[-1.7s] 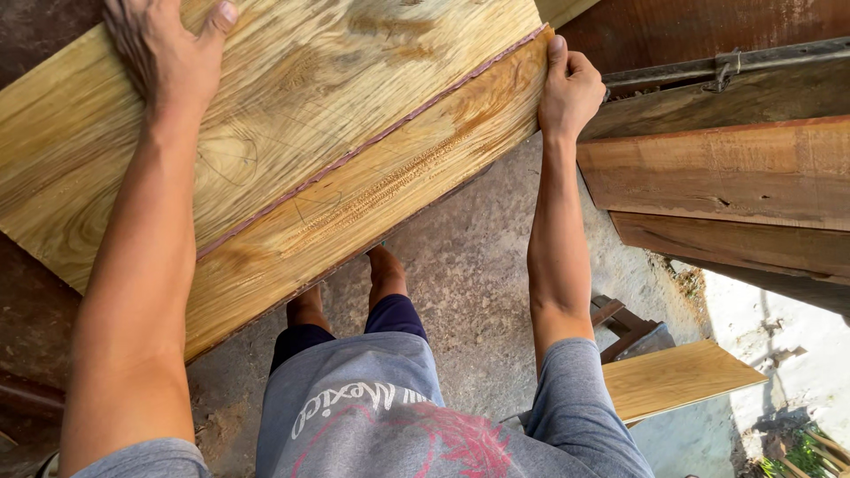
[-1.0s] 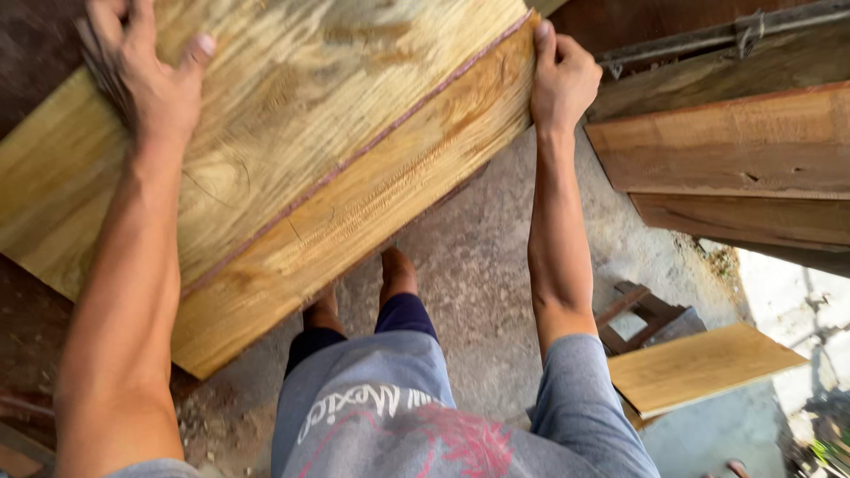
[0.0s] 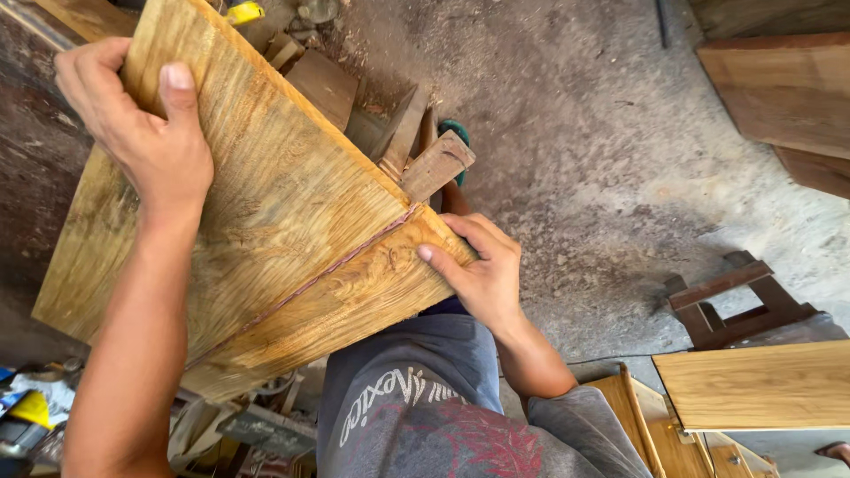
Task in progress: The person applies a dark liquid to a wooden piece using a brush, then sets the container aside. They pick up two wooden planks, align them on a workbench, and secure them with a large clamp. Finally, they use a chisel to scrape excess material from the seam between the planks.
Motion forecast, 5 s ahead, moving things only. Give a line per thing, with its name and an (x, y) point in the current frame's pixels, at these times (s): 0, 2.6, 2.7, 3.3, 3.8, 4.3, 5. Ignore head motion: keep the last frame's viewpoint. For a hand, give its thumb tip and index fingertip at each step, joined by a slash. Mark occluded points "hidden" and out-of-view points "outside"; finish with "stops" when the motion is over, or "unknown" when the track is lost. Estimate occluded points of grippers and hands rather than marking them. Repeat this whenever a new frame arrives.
glued two-plank wooden panel: (252, 219) (132, 172) (132, 172) (147, 188) (179, 202) (154, 234) (175, 205)
left hand: (178, 78)/(145, 65) (67, 217)/(56, 213) (65, 217)/(53, 212) (72, 224)/(51, 218) unknown
right hand: (421, 251)/(437, 221) (177, 307)/(206, 290) (182, 308)/(212, 292) (173, 307)/(210, 276) (169, 310)/(205, 279) (197, 328)/(244, 291) (328, 265)/(348, 234)

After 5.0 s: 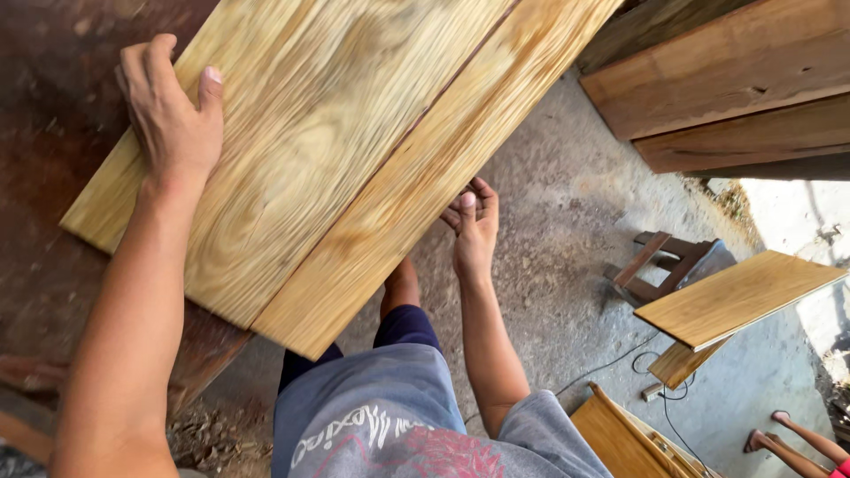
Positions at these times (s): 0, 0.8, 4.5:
glued two-plank wooden panel: (352, 133) (328, 129) (234, 173)
left hand: (208, 87)/(173, 50) (285, 44)/(232, 14) (50, 198)/(28, 179)
right hand: (471, 191)/(473, 176) (509, 102)/(521, 102) (411, 260)/(423, 237)

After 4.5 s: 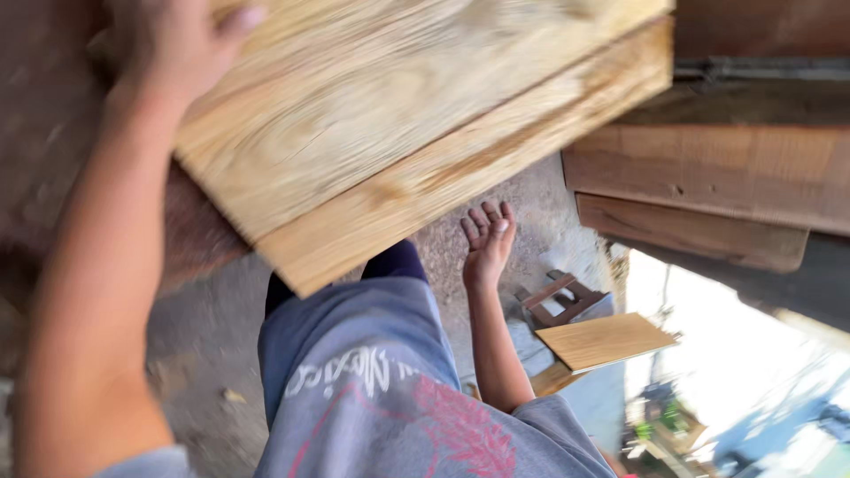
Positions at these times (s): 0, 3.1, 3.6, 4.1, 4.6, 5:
glued two-plank wooden panel: (392, 86) (475, 73) (464, 59) (544, 36) (582, 118) (582, 118)
right hand: (511, 224)/(510, 204) (578, 186)/(576, 159) (582, 156)/(592, 150) (540, 165)/(554, 144) (532, 142)/(547, 110) (137, 339)/(112, 321)

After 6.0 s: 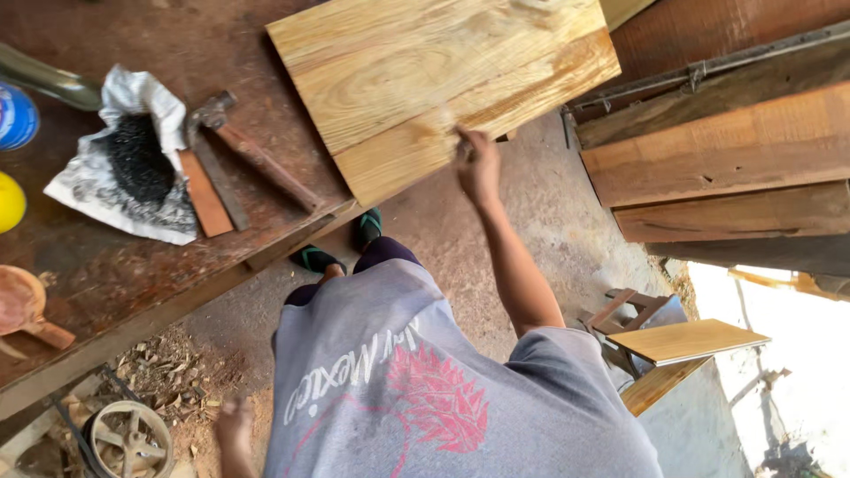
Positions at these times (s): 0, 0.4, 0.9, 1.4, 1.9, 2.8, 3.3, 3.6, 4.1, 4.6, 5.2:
long metal bar clamp: (704, 69) (704, 69) (704, 69) (704, 69) (704, 69) (704, 69) (704, 69) (694, 72) (669, 79) (702, 124) (599, 71)
thin dark metal scraper blade: (458, 129) (495, 95) (491, 92) (87, 328) (274, 210) stops
left hand: (243, 388)/(251, 395) (202, 332)/(194, 326) (251, 393)/(244, 387) (237, 386)/(231, 381) (237, 431)/(235, 420) (397, 191)/(393, 183) (572, 83)/(570, 67) unknown
right hand: (454, 147)/(452, 129) (490, 122)/(486, 106) (487, 117)/(484, 107) (195, 261)/(177, 260) (227, 285)/(206, 269) (458, 358)/(452, 357) (456, 344)/(451, 341) (439, 354)/(433, 352) (487, 296)/(495, 293) (511, 182)/(544, 166) (613, 274)/(617, 274)

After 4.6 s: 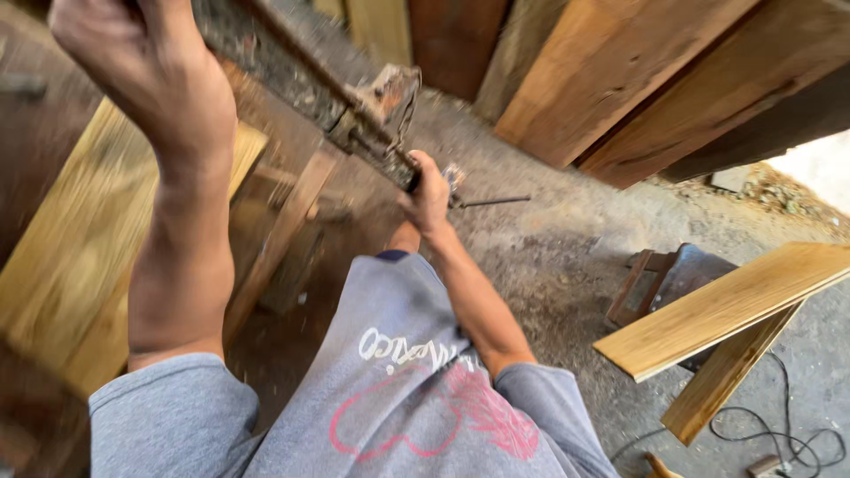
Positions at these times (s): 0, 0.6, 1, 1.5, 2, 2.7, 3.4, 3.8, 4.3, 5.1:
long metal bar clamp: (332, 106) (162, 97) (284, 188) (350, 230) (430, 227) (428, 249) (369, 281) (202, 327) (3, 291) (28, 180)
left hand: outside/(171, 44) (324, 160)/(365, 163) (331, 178)/(369, 187) (319, 193)/(365, 200) (321, 189)/(378, 193) (323, 206)/(379, 208) (258, 229)/(318, 221) (180, 237)/(225, 241) (116, 154)/(119, 162) (133, 112)/(142, 127)
right hand: (400, 182)/(415, 150) (567, 221)/(585, 211) (644, 290)/(594, 268) (671, 289)/(620, 257) (706, 357)/(637, 349) (658, 312)/(594, 291) (631, 284)/(578, 268) (543, 296)/(541, 293) (414, 287)/(411, 283) (410, 261)/(408, 255)

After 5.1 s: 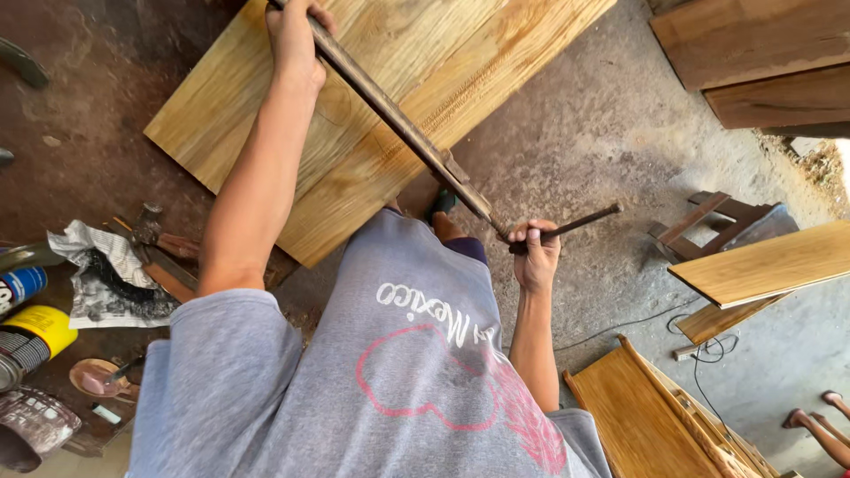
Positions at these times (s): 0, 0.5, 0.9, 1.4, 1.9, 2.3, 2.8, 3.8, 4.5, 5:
long metal bar clamp: (365, 90) (381, 100) (336, 85) (341, 76) (363, 75) (366, 76) (355, 69) (321, 53) (330, 60) (344, 67)
left hand: (312, 0)/(313, 19) (348, 50)/(351, 63) (319, 42)/(325, 57) (332, 53)/(337, 78) (355, 39)/(353, 65) (353, 39)/(350, 64) (351, 44)/(346, 65) (320, 28)/(300, 24) (330, 32)/(308, 30) (331, 29)/(311, 30)
right hand: (533, 235)/(533, 228) (476, 259)/(465, 253) (448, 239)/(441, 230) (449, 221)/(445, 215) (468, 228)/(471, 225) (519, 175)/(547, 161) (520, 151)/(518, 135) (497, 174)/(496, 173) (451, 246)/(440, 242) (516, 170)/(526, 157)

